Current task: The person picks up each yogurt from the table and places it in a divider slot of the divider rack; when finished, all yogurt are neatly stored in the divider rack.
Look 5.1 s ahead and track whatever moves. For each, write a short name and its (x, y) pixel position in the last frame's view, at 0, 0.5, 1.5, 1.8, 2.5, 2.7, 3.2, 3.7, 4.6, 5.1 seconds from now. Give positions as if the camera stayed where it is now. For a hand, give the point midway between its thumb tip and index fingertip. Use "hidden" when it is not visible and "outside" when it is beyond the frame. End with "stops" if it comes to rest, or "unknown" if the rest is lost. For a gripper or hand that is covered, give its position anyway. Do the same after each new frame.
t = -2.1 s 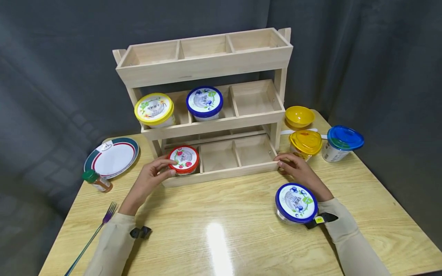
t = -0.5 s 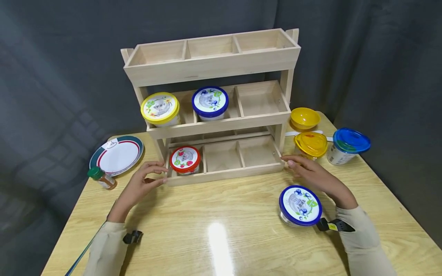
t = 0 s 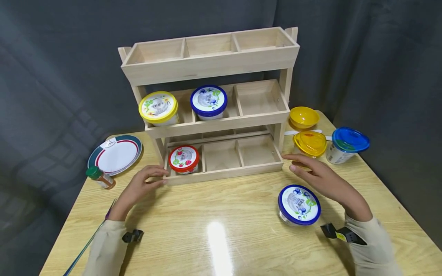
blue-rimmed blueberry yogurt tub: (298, 205) (298, 205) (298, 205) (298, 205) (297, 204) (297, 202) (298, 189) (301, 167) (290, 119) (278, 100)
right hand: (290, 163) (304, 174) (317, 210) (317, 215) (315, 212) (315, 210) (317, 198) (322, 179) (311, 129) (296, 108)

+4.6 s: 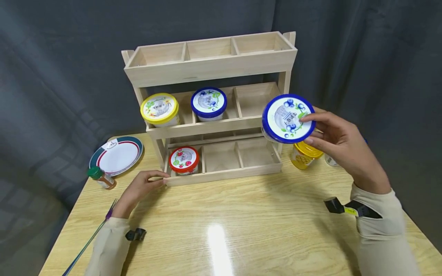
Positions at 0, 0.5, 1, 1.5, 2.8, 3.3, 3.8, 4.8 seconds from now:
blue-rimmed blueberry yogurt tub: (288, 120) (277, 101) (270, 92) (269, 92) (265, 99) stops
right hand: (308, 130) (294, 109) (285, 96) (282, 96) (277, 101) (286, 101) (299, 103) (348, 119)

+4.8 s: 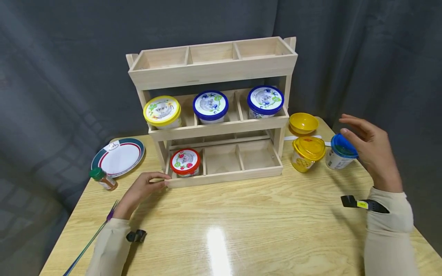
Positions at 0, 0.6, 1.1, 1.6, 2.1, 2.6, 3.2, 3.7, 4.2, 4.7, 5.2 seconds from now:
yogurt cup with translucent blue lid: (342, 151) (342, 151) (342, 151) (345, 150) (346, 151) (348, 149) (352, 135) (351, 128) (343, 128) (321, 133) (299, 139)
right hand: (347, 123) (364, 135) (367, 143) (360, 146) (358, 148) (361, 149) (370, 138) (369, 132) (360, 132) (336, 140) (313, 145)

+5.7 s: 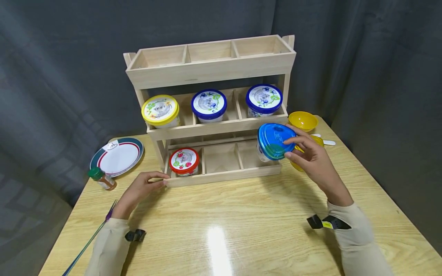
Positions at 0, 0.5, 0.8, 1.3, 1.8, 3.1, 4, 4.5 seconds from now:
yogurt cup with translucent blue lid: (275, 143) (268, 146) (265, 149) stops
right hand: (288, 148) (280, 152) (276, 153) (271, 154) (272, 154) (309, 140) (323, 147) (318, 151)

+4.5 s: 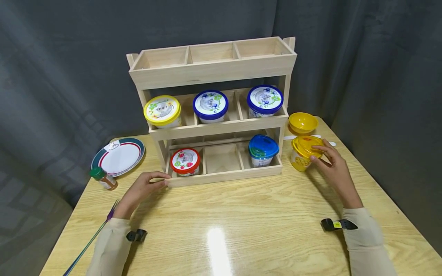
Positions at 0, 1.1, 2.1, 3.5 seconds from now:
yogurt cup with translucent yellow lid: (306, 153) (312, 145) (306, 133) (235, 155)
right hand: (318, 152) (324, 148) (320, 141) (249, 166)

